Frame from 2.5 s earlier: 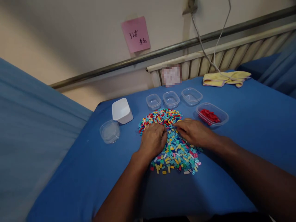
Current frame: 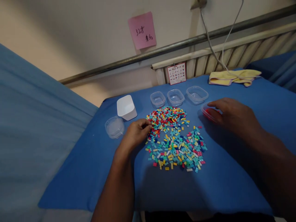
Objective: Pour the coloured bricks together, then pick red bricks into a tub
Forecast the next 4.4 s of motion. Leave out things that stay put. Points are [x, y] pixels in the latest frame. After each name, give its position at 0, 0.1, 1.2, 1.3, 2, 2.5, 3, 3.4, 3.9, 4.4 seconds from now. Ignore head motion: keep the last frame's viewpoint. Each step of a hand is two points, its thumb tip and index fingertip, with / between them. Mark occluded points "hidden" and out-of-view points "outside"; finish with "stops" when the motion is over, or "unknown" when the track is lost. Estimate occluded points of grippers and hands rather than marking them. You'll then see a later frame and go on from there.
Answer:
small red brick: hidden hidden hidden hidden [162, 126] [174, 126] hidden hidden hidden hidden
left hand: [151, 127]/[152, 128] [152, 128]/[154, 128] [156, 138]/[160, 141] [157, 139]/[161, 142] [166, 128]/[166, 127] [175, 127]/[172, 130] [168, 134]/[170, 135] [165, 137]/[168, 138] [164, 140]/[166, 141] [166, 136]/[169, 138]
right hand: [210, 109]/[208, 107] [205, 113]/[203, 112] [181, 138]/[173, 135] [182, 137]/[175, 136] [178, 133]/[172, 132] [177, 131]/[172, 129] [213, 107]/[211, 105] [184, 125]/[181, 125] [175, 128]/[172, 128] [194, 122]/[195, 125]

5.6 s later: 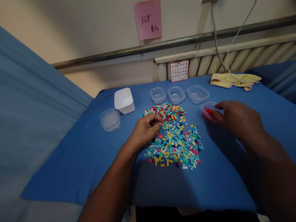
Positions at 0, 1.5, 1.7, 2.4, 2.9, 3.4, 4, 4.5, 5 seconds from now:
small red brick: hidden hidden hidden [183, 120] [183, 121] [182, 122] [180, 118] [179, 124] hidden
right hand: [215, 109]/[217, 107] [184, 124]/[184, 123] [184, 123]/[184, 121] [183, 122]/[184, 121] [183, 123]/[184, 121] [182, 125]/[181, 122] [181, 122]/[178, 121] [182, 126]/[178, 125] [214, 110]/[215, 104]

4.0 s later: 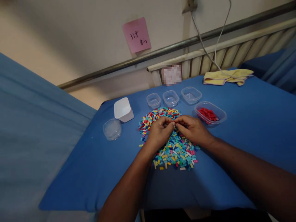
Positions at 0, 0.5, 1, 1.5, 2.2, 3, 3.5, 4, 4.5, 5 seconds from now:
small red brick: [175, 121] [174, 128] hidden hidden hidden hidden hidden hidden hidden hidden
left hand: [176, 124]/[174, 125] [173, 129]/[174, 128] [135, 115]/[139, 116] [137, 113]/[142, 116] stops
right hand: [176, 125]/[173, 124] [177, 129]/[173, 129] [207, 110]/[208, 104] [169, 121]/[169, 122] [168, 123]/[165, 122] [176, 123]/[174, 123] [169, 128]/[171, 129] [169, 127]/[165, 125] [157, 159]/[153, 140] [160, 163]/[156, 141]

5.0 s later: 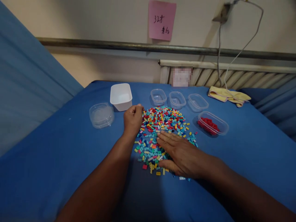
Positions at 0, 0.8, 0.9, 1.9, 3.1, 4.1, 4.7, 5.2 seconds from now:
small red brick: hidden hidden hidden hidden hidden hidden [175, 130] [207, 114]
right hand: [158, 166]/[155, 140] [171, 131]/[169, 132] [171, 132]/[170, 132] [191, 125]/[187, 124] [159, 149]/[159, 150] [182, 127]/[180, 127] [178, 129]/[177, 130] [207, 118]/[207, 116]

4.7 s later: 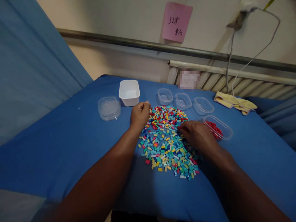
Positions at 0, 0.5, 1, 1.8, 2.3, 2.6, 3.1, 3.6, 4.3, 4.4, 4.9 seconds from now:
small red brick: [179, 129] [212, 117] hidden hidden hidden hidden hidden hidden hidden hidden hidden
small red brick: hidden hidden hidden hidden hidden hidden [178, 129] [185, 120] hidden hidden hidden
right hand: [182, 129]/[181, 130] [212, 121]/[212, 119] [186, 128]/[182, 128] [184, 127]/[181, 128] [185, 128]/[184, 130] [214, 122]/[215, 123] [179, 130]/[178, 132] [189, 125]/[185, 123] [184, 120]/[182, 121] [184, 120]/[182, 121] [206, 117]/[205, 116]

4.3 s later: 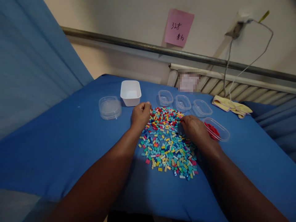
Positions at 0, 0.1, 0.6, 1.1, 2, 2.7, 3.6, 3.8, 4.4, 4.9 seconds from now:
right hand: [183, 122]/[182, 122] [183, 122]/[182, 122] [205, 119]/[204, 118] [179, 129]/[176, 129] [161, 131]/[157, 132] [159, 132]/[157, 133] [184, 131]/[182, 131] [156, 136]/[151, 135] [154, 129]/[151, 129] [154, 134]/[151, 135]

